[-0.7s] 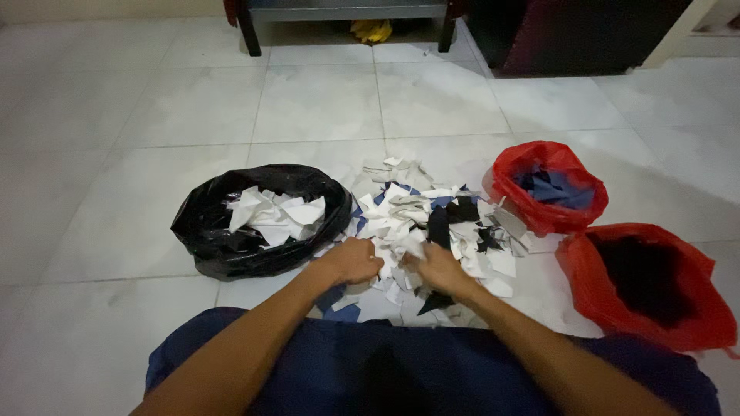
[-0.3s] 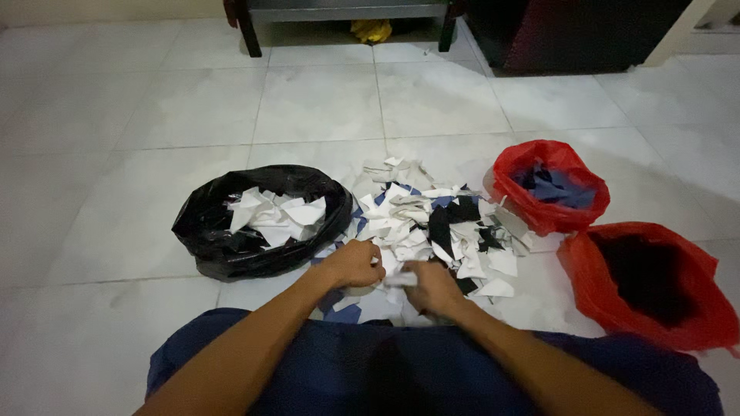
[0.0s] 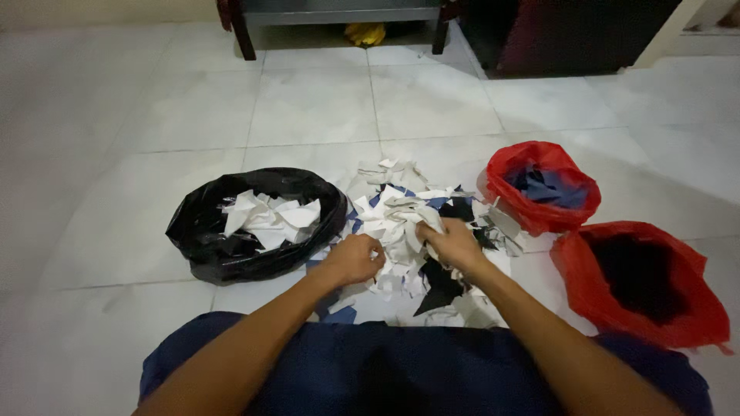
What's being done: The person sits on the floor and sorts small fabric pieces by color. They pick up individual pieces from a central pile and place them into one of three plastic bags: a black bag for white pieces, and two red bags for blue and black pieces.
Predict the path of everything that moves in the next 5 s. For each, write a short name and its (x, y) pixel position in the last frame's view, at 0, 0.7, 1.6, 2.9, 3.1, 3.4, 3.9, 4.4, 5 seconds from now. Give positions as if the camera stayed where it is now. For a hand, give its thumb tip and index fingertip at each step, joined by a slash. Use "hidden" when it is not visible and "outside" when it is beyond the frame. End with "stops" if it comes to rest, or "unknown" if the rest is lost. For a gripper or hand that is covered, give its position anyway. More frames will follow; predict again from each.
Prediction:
bunch of white and grey fabric scraps: (409, 223) (412, 233) (410, 218) (248, 180) (245, 216) (252, 216) (244, 226) (261, 222) (275, 223)
large blue fabric piece: (328, 304) (328, 304) (328, 304) (328, 304) (328, 304) (328, 304) (328, 304) (328, 304) (338, 317)
left hand: (380, 262)/(380, 258) (391, 281)/(391, 276) (395, 226)/(409, 224) (230, 187)/(230, 183) (225, 213)/(218, 187) (226, 258)/(230, 202) (237, 269)/(240, 197) (256, 220)/(248, 197) (325, 315)/(327, 299)
right hand: (417, 227)/(420, 239) (442, 216)/(441, 230) (435, 208)/(432, 214) (255, 155)/(255, 162) (259, 209)/(249, 186) (286, 213)/(270, 180) (270, 237)/(244, 208) (289, 224)/(272, 213) (402, 237)/(391, 227)

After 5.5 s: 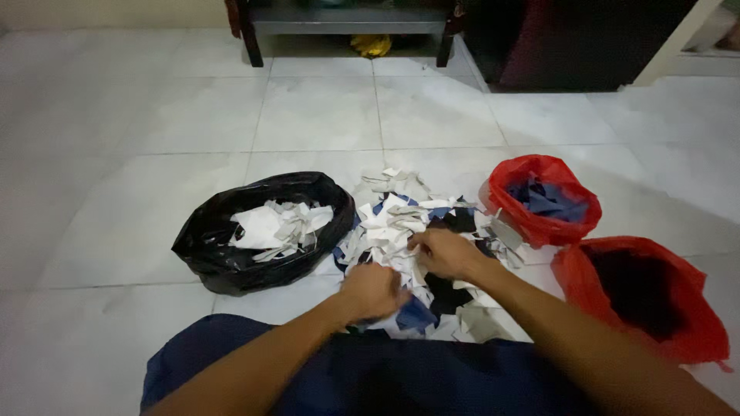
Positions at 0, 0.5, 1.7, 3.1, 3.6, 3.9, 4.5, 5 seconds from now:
large blue fabric piece: (414, 313) (389, 304) stops
small bunch of white fabric scraps: (391, 254) (383, 263) (406, 227) (409, 232) (408, 230) (414, 230) (403, 229) hidden
small white fabric piece: hidden hidden hidden hidden hidden hidden (417, 263) (413, 238)
left hand: (403, 299)/(383, 300) (373, 270)/(373, 266) (395, 223)/(393, 217) (389, 228)/(387, 224) (396, 236)/(393, 233) (400, 244)/(401, 235) (404, 260)/(403, 256) (405, 247)/(404, 240)
right hand: (420, 256)/(412, 246) (388, 275)/(390, 258) (428, 214)/(425, 223) (439, 223)/(442, 220) (433, 224)/(432, 228) (433, 218)/(433, 219) (429, 268)/(435, 259) (422, 243)/(421, 254)

